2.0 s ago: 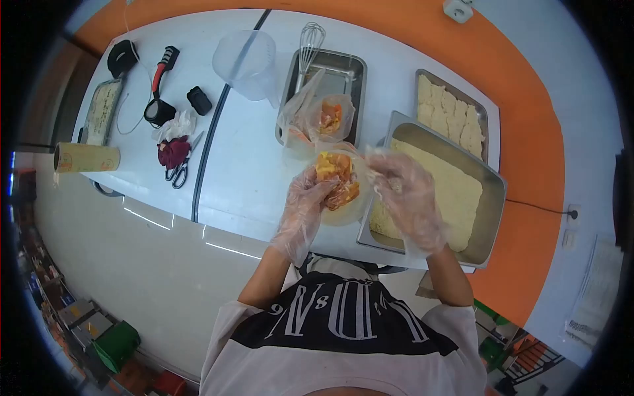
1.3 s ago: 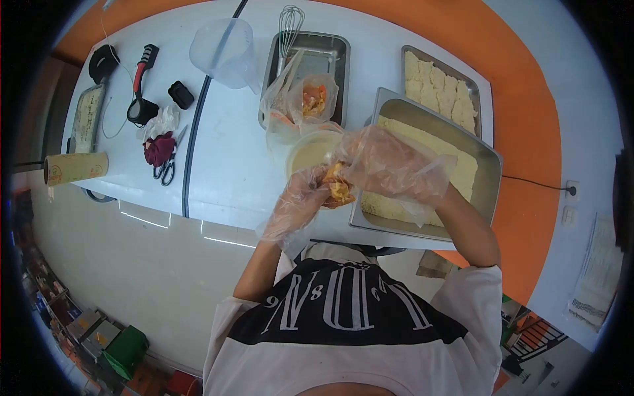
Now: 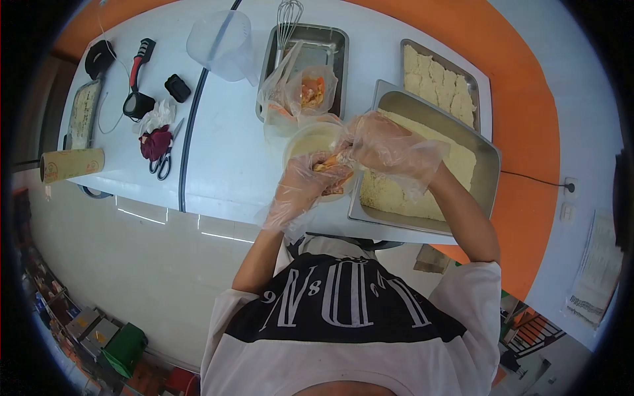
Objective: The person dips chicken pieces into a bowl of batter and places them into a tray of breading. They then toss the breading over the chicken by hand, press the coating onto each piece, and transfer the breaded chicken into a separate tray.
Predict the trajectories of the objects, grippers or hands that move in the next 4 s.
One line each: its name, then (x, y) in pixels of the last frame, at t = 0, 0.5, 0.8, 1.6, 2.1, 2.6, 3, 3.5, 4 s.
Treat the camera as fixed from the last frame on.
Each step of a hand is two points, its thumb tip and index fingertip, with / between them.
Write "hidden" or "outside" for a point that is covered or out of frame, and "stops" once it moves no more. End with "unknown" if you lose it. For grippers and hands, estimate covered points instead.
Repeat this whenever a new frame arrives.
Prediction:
raw marinated chicken piece: (334, 172) (329, 166) (329, 166) (322, 171) (322, 178) (303, 166) (312, 175) (310, 170) (300, 155)
left hand: (345, 167)/(342, 160) (338, 170)/(335, 154) (334, 169)/(333, 152) (327, 179)/(322, 157) (329, 182)/(326, 164) (279, 187)/(271, 163) (266, 175)/(262, 166) (295, 183)/(288, 184) (295, 181)/(288, 185)
right hand: (352, 153)/(345, 148) (342, 147)/(347, 138) (352, 143)/(349, 134) (339, 142)/(330, 141) (339, 163)/(339, 150) (328, 171)/(328, 161) (316, 155)/(316, 154) (313, 145)/(307, 136) (311, 150)/(316, 150)

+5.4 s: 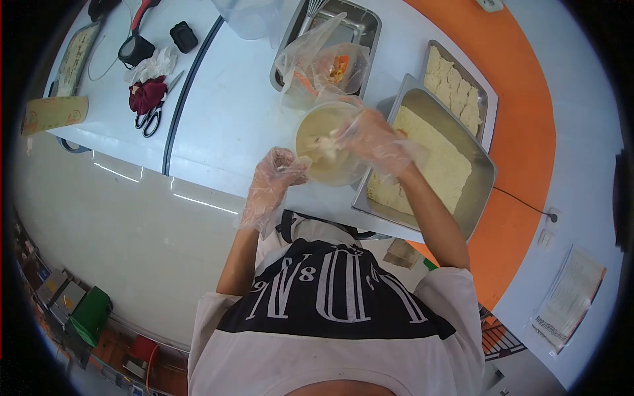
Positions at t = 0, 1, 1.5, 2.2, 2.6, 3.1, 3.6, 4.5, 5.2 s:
raw marinated chicken piece: (325, 147) (345, 113) (327, 136) (467, 192) (434, 176) stops
left hand: (307, 157)/(295, 161) (297, 153)/(301, 159) (299, 165)/(302, 162) (313, 194)/(297, 175) (370, 210)/(350, 194) (369, 208)/(346, 191) (425, 208)/(424, 198) (307, 209)/(303, 190) (321, 125)/(310, 108)
right hand: (334, 145)/(342, 144) (361, 108)/(367, 113) (360, 114)/(365, 119) (495, 205)/(492, 201) (464, 171)/(462, 162) (471, 148)/(466, 131) (456, 175)/(453, 158) (307, 61)/(310, 64) (355, 68)/(362, 70)

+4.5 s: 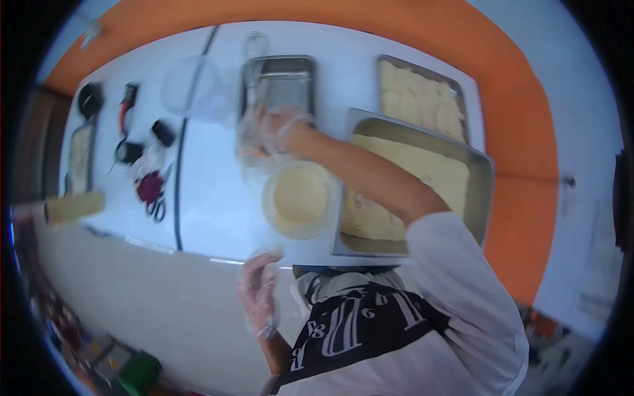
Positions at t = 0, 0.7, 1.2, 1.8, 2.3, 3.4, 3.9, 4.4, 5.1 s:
raw marinated chicken piece: hidden (282, 132) (314, 152) (301, 182) (298, 188) (309, 214) (300, 209) (282, 198) (281, 206)
left hand: (275, 268)/(270, 253) (261, 199)/(257, 183) (302, 174)/(276, 115) (301, 170)/(308, 159) (297, 177)/(304, 169) (305, 212)/(309, 196) (290, 202)/(300, 189) (274, 197)/(280, 177) (268, 196)/(276, 181)
right hand: (262, 130)/(268, 130) (286, 131)/(296, 128) (323, 145)/(305, 130) (305, 153)/(299, 138) (307, 142)/(304, 135) (305, 205)/(307, 189) (301, 166)/(307, 152) (286, 188)/(286, 174) (292, 191)/(290, 181)

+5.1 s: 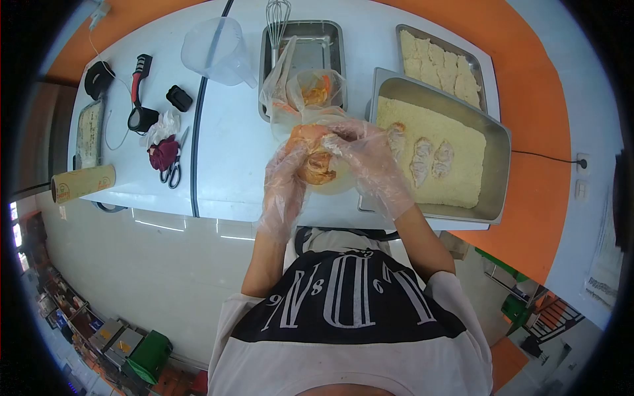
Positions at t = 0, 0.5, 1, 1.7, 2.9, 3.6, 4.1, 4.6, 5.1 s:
raw marinated chicken piece: (312, 153) (288, 127) (309, 132) (334, 155) (325, 170) (317, 160) (317, 153) (313, 173) (307, 160)
left hand: (299, 142)/(306, 130) (278, 122)/(286, 104) (294, 144)/(282, 120) (344, 165)/(336, 147) (323, 174)/(325, 158) (233, 170)/(234, 163) (234, 171)/(238, 165) (235, 166)/(240, 159) (255, 168)/(258, 162)
right hand: (326, 136)/(322, 128) (315, 144)/(314, 131) (331, 131)/(327, 119) (352, 156)/(345, 137) (336, 163)/(342, 152) (329, 147)/(331, 139) (316, 167)/(322, 166) (319, 158)/(322, 156) (319, 151)/(320, 147)

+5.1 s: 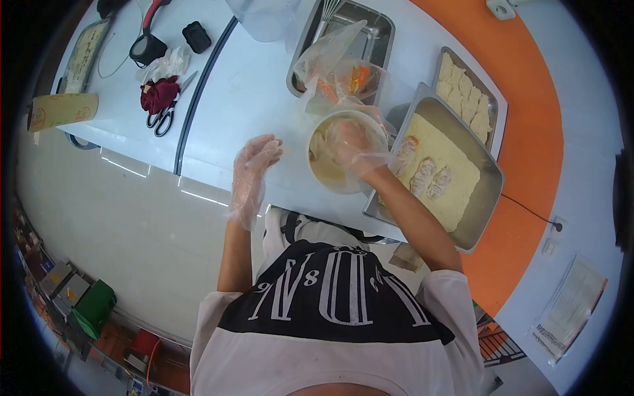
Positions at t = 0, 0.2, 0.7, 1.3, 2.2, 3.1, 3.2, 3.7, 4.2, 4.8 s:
raw marinated chicken piece: (321, 147) (321, 156) (345, 150) (330, 147) (339, 154) (379, 127) (408, 134) (477, 192) (454, 195) (454, 195)
left hand: (272, 141)/(273, 135) (286, 147)/(285, 140) (285, 145)/(284, 138) (286, 146)/(286, 140) (302, 164)/(296, 152) (309, 164)/(297, 147) (305, 166)/(293, 147) (378, 186)/(366, 164) (419, 199)/(417, 183) (366, 203)/(355, 189)
right hand: (337, 142)/(338, 138) (334, 157)/(337, 158) (361, 157)/(362, 158) (345, 146)/(350, 144) (359, 141)/(363, 138) (425, 144)/(431, 136) (469, 160)/(471, 152) (506, 214)/(507, 210) (501, 178)/(499, 168) (481, 173)/(476, 157)

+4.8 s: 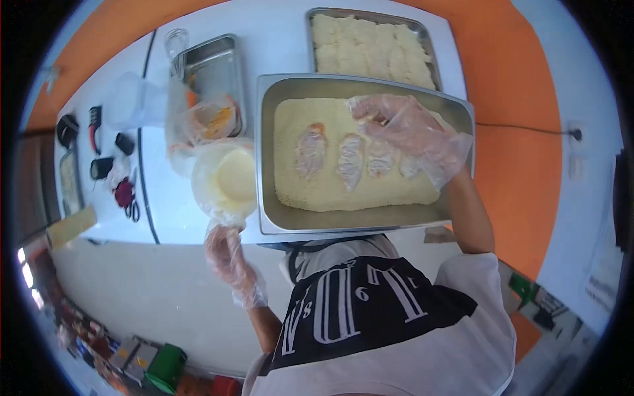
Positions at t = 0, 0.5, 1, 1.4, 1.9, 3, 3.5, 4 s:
left hand: (236, 230)/(221, 221) (314, 199)/(298, 166) (321, 154)/(292, 127) (314, 113)/(306, 97) (310, 105)/(303, 98) (362, 181)/(370, 180) (394, 182)/(398, 185) (427, 192)/(420, 192)
right hand: (367, 127)/(361, 109) (441, 173)/(446, 160) (427, 151)/(430, 137) (418, 122)/(425, 114) (336, 110)/(344, 111) (378, 126)/(375, 112) (425, 115)/(418, 109) (437, 157)/(435, 158)

